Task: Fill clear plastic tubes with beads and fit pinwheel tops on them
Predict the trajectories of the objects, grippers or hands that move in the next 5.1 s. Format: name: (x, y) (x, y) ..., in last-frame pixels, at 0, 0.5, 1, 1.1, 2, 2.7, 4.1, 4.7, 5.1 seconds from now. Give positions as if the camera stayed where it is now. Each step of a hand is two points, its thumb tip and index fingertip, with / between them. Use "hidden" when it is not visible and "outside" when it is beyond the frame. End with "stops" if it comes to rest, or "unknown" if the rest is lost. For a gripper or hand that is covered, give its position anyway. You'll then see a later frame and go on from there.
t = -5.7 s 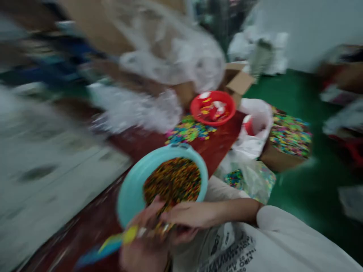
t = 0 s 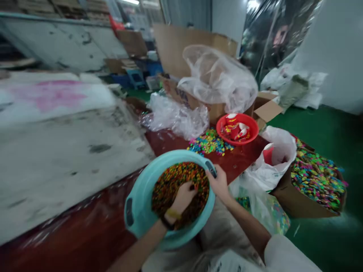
turquoise basin of beads: (171, 198) (178, 193) (179, 193) (179, 193) (180, 186) (172, 193) stops
clear plastic tube: (194, 187) (195, 184) (196, 182) (192, 176) (175, 180) (165, 191) (164, 190) (170, 184) (169, 186)
yellow pinwheel top with green cap: hidden hidden hidden hidden hidden hidden (173, 172) (177, 173) (176, 179)
left hand: (197, 188)/(200, 187) (174, 207)/(174, 214) (200, 186)/(196, 189) (199, 178)/(196, 181) (176, 181)/(171, 173) (161, 183)/(160, 180) (161, 181)/(167, 184) (173, 183)/(173, 180) (172, 185)/(173, 186)
right hand: (208, 169)/(209, 170) (209, 172)/(212, 172) (209, 173)/(213, 173) (210, 173)/(213, 173) (206, 161)/(211, 158) (217, 152)/(214, 151) (169, 174)/(165, 167) (174, 177)/(168, 172) (181, 177)/(170, 185)

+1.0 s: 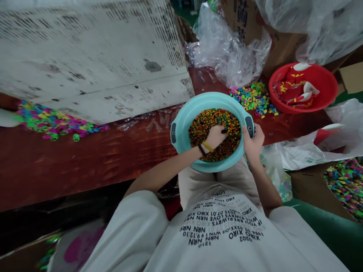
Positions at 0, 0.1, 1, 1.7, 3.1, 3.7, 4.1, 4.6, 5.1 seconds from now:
clear plastic tube: (225, 131) (224, 123) (208, 120) (200, 126) (199, 124) (204, 122) (204, 123) (205, 125) (206, 127)
yellow pinwheel top with green cap: hidden hidden hidden hidden (208, 111) (213, 113) (211, 119) (212, 122) (213, 124)
left hand: (227, 135)/(224, 136) (229, 128)/(226, 129) (210, 121)/(206, 112) (197, 117)/(196, 115) (199, 114)/(202, 120) (208, 121)/(207, 120) (206, 123)/(207, 125) (209, 128)/(208, 127) (210, 128)/(209, 127)
right hand: (244, 126)/(246, 128) (245, 126)/(247, 128) (242, 114)/(247, 112) (253, 110)/(249, 108) (205, 112)/(202, 103) (210, 116)/(204, 109) (216, 119)/(204, 123) (216, 121)/(212, 121) (217, 123)/(213, 123)

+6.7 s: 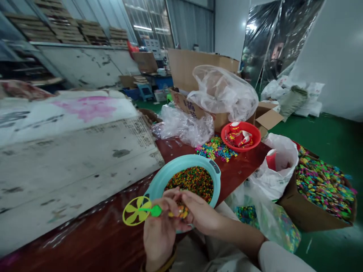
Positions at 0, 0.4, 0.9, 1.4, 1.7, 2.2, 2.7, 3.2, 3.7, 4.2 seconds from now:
clear plastic tube: (178, 212) (175, 220) (174, 216) (172, 214) (166, 226) (160, 218) (162, 227) (142, 208) (143, 237) (152, 235)
yellow pinwheel top with green cap: (140, 211) (150, 208) (146, 213) (145, 206) (148, 212) (131, 208) (137, 202) (114, 224) (120, 256) (129, 251)
left hand: (157, 212)/(163, 210) (155, 215)/(174, 210) (155, 211)/(167, 206) (152, 210)/(168, 210) (140, 225)/(161, 221) (127, 214)/(148, 210) (137, 207)/(152, 206) (131, 201)/(135, 209) (140, 228)/(133, 246) (148, 233)/(151, 236)
right hand: (181, 194)/(174, 200) (167, 207)/(169, 226) (179, 202)/(179, 218) (180, 202)/(177, 216) (159, 217)/(167, 233) (160, 209)/(162, 229) (159, 218)/(159, 220) (189, 185)/(185, 181) (198, 180)/(199, 185) (200, 197)/(194, 200)

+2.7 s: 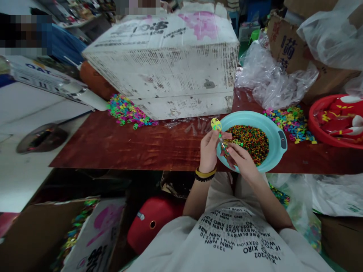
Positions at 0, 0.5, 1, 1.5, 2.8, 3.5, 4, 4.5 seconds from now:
clear plastic tube: (226, 153) (217, 132) (211, 150) (216, 153) (240, 132) (238, 134) (226, 139) (215, 160)
yellow pinwheel top with green cap: (216, 125) (200, 131) (198, 151) (203, 152) (231, 113) (227, 113) (213, 125) (200, 146)
left hand: (218, 129)/(223, 135) (213, 122)/(211, 129) (212, 144)/(204, 150) (215, 150)/(214, 153) (244, 116)/(237, 121) (237, 122)/(232, 121) (216, 131)/(223, 134) (198, 154)/(209, 156)
right hand: (228, 146)/(223, 147) (248, 137)/(246, 132) (253, 138)/(252, 142) (249, 152)/(242, 150) (250, 141)/(240, 132) (244, 137)/(235, 136) (232, 141)/(231, 146) (214, 168)/(218, 164)

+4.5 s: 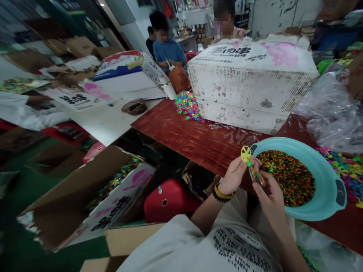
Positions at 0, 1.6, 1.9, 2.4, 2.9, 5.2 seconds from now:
turquoise basin of beads: (297, 179) (297, 179) (307, 172) (303, 170) hidden (291, 168)
clear plastic tube: hidden hidden (233, 131) (262, 154) (302, 184) (315, 182)
left hand: (246, 161)/(251, 168) (228, 141)/(225, 142) (238, 133)/(235, 134) (268, 179)/(263, 181) (298, 189)/(301, 186) (310, 184)/(311, 181)

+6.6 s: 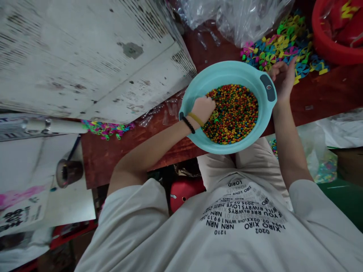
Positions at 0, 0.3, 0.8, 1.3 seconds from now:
clear plastic tube: (234, 112) (235, 102) (235, 115) (234, 129)
left hand: (211, 103)/(211, 107) (232, 107)/(233, 111) (221, 126)/(220, 133) (231, 133)/(233, 133)

